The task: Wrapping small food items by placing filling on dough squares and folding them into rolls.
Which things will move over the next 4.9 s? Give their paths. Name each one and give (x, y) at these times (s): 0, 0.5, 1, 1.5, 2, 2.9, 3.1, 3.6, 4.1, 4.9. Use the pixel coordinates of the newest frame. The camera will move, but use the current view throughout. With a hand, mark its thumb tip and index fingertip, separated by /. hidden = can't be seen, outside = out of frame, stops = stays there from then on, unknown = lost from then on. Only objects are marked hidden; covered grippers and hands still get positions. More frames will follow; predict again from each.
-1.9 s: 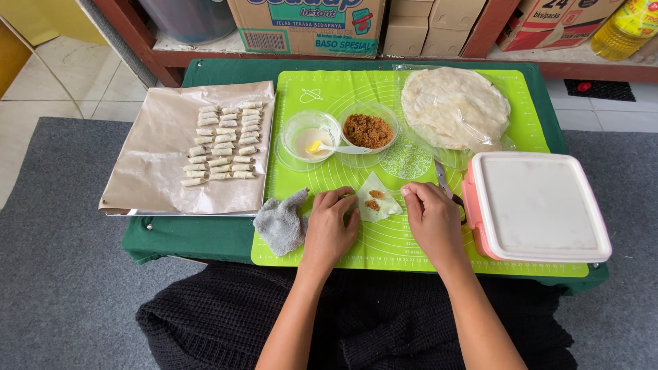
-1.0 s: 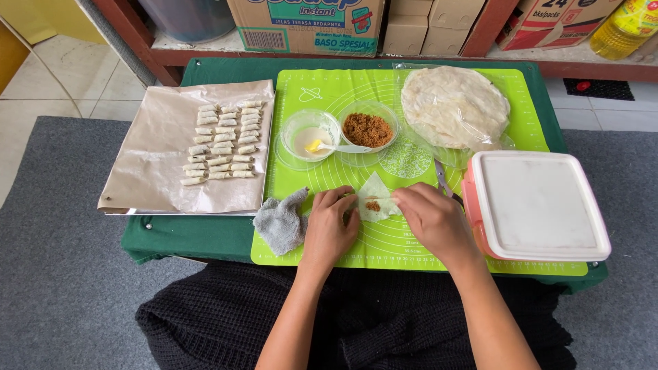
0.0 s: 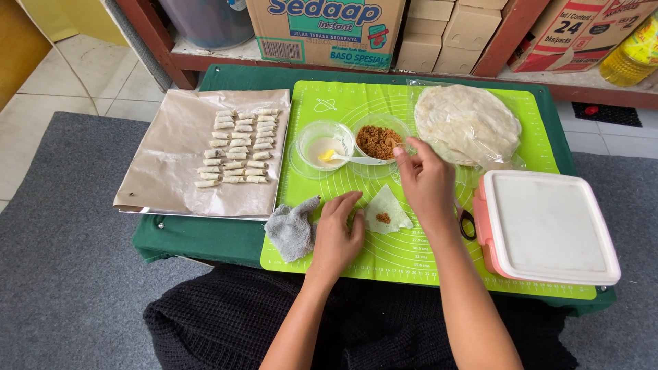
white pastry brush with yellow head: (347, 158) (346, 151) (364, 148) (376, 150) (369, 142) (404, 150) (426, 171) (418, 187) stops
left hand: (359, 213)/(362, 192) (345, 197)/(338, 174) (338, 193)/(326, 175) (339, 194)/(325, 175) (341, 197)/(326, 176) (352, 211)/(345, 180) (363, 215)/(364, 205) (362, 220)/(364, 211) stops
right hand: (397, 149)/(405, 140) (351, 152)/(354, 142) (381, 145)/(383, 135) (392, 140)/(396, 132) (394, 126)/(397, 123) (441, 134)/(445, 127) (455, 157)/(460, 151) (437, 182)/(441, 179) (433, 182)/(434, 179) (427, 186)/(430, 184)

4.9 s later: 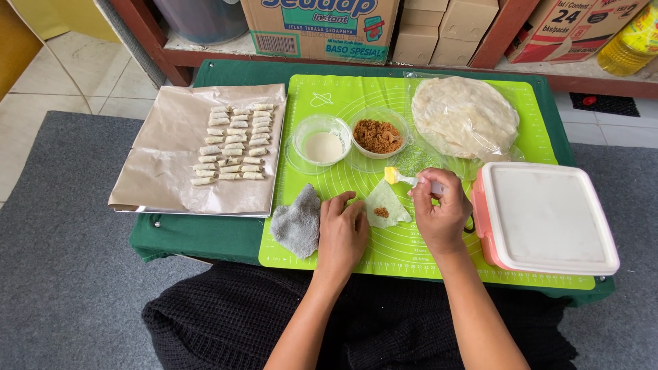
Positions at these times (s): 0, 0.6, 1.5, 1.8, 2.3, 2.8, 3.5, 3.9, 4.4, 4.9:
white pastry brush with yellow head: (411, 181) (409, 182) (417, 180) (387, 140) (360, 142) stops
left hand: (360, 216)/(362, 206) (360, 216)/(363, 207) (360, 215)/(362, 206) (361, 214)/(362, 207) (361, 211)/(363, 205) (361, 212)/(363, 205) (361, 212)/(363, 202) (361, 213)/(355, 211) (360, 214)/(356, 219) (370, 211)/(374, 208)
right hand: (425, 179)/(427, 176) (421, 180)/(423, 179) (437, 180)/(440, 178) (417, 134)/(424, 131) (396, 137)/(403, 129) (400, 213)/(392, 210) (397, 212)/(397, 216) (396, 221)/(392, 217) (390, 228)/(387, 224) (390, 229)/(389, 228)

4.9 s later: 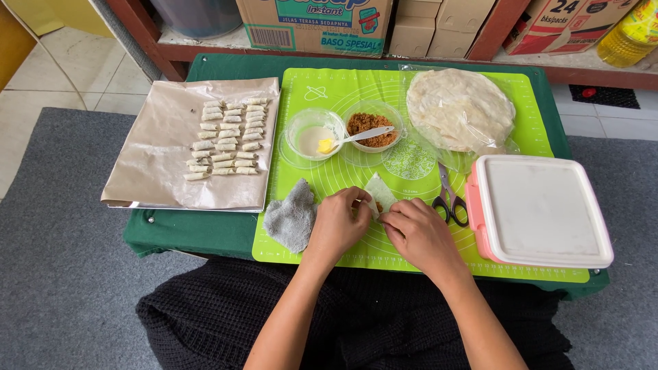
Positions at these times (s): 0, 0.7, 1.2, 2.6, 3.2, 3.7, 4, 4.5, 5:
left hand: (364, 207)/(368, 204) (365, 210)/(370, 196) (364, 208)/(371, 191) (375, 209)/(372, 200) (375, 209)/(372, 200) (376, 206)/(373, 200) (378, 207)/(373, 198) (373, 212)/(377, 201) (374, 212)/(380, 210)
right hand: (384, 225)/(384, 224) (386, 223)/(383, 222) (384, 221)/(378, 216) (398, 208)/(403, 211) (386, 209)/(386, 212) (391, 205)/(388, 201) (389, 207)/(387, 198) (388, 209)/(387, 194) (389, 204)/(382, 198)

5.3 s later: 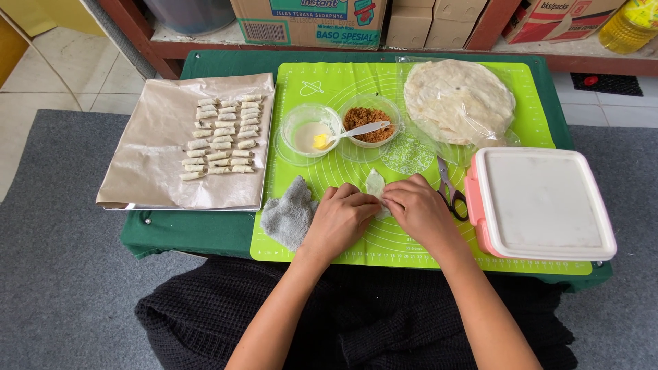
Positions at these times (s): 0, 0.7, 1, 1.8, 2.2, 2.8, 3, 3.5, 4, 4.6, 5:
left hand: (372, 212)/(377, 212) (375, 212)/(370, 214) (373, 211)/(371, 211) (371, 202)/(374, 192) (370, 203)/(373, 202) (375, 203)/(373, 202) (374, 203)/(372, 203) (372, 202)/(376, 199) (374, 200)/(376, 199) (372, 198)/(373, 195) (373, 194)/(374, 192)

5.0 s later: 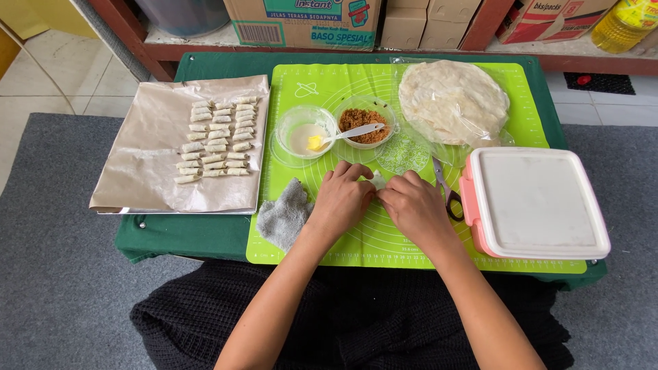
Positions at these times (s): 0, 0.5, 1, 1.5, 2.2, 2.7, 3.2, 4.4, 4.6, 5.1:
small dough wrapper with brown filling: (378, 182) (375, 180) (376, 182) (374, 179) (375, 182) hidden hidden hidden hidden (355, 186)
left hand: (370, 196)/(371, 193) (367, 198)/(369, 191) (368, 194)/(370, 191) (368, 193)/(368, 189) (367, 194)/(369, 190) (368, 190)/(370, 183) (372, 181)/(371, 181) (372, 173)/(369, 173) (373, 173)/(368, 173) (346, 190)/(343, 188)
right hand: (385, 198)/(387, 203) (386, 193)/(386, 197) (382, 193)/(387, 198) (382, 188)/(385, 191) (382, 188)/(384, 192) (382, 188)/(387, 191) (384, 183)/(388, 186) (383, 178)/(386, 179) (383, 181)/(388, 178) (358, 192)/(365, 186)

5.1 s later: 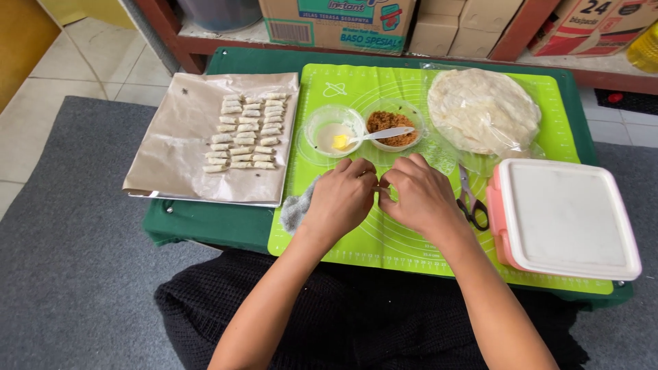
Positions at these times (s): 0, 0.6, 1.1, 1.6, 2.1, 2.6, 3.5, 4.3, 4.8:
small dough wrapper with brown filling: (378, 187) (269, 171) (256, 175) stops
gray cloth: (295, 211) (295, 211) (295, 211) (295, 211) (311, 216) (315, 219) (402, 192) (381, 210) (305, 220)
left hand: (369, 190)/(367, 189) (252, 177)/(259, 166) (245, 179)/(249, 173) (244, 178)/(250, 173) (250, 180)/(254, 172) (302, 215)/(303, 214) (390, 190)/(397, 182) (369, 202)/(382, 195) (288, 198)/(298, 203)
right hand: (382, 193)/(390, 188) (278, 180)/(287, 176) (258, 175)/(265, 174) (281, 174)/(278, 170) (317, 196)/(313, 189) (316, 214)/(319, 216) (411, 182)/(408, 172) (394, 203)/(391, 204) (308, 217)/(312, 217)

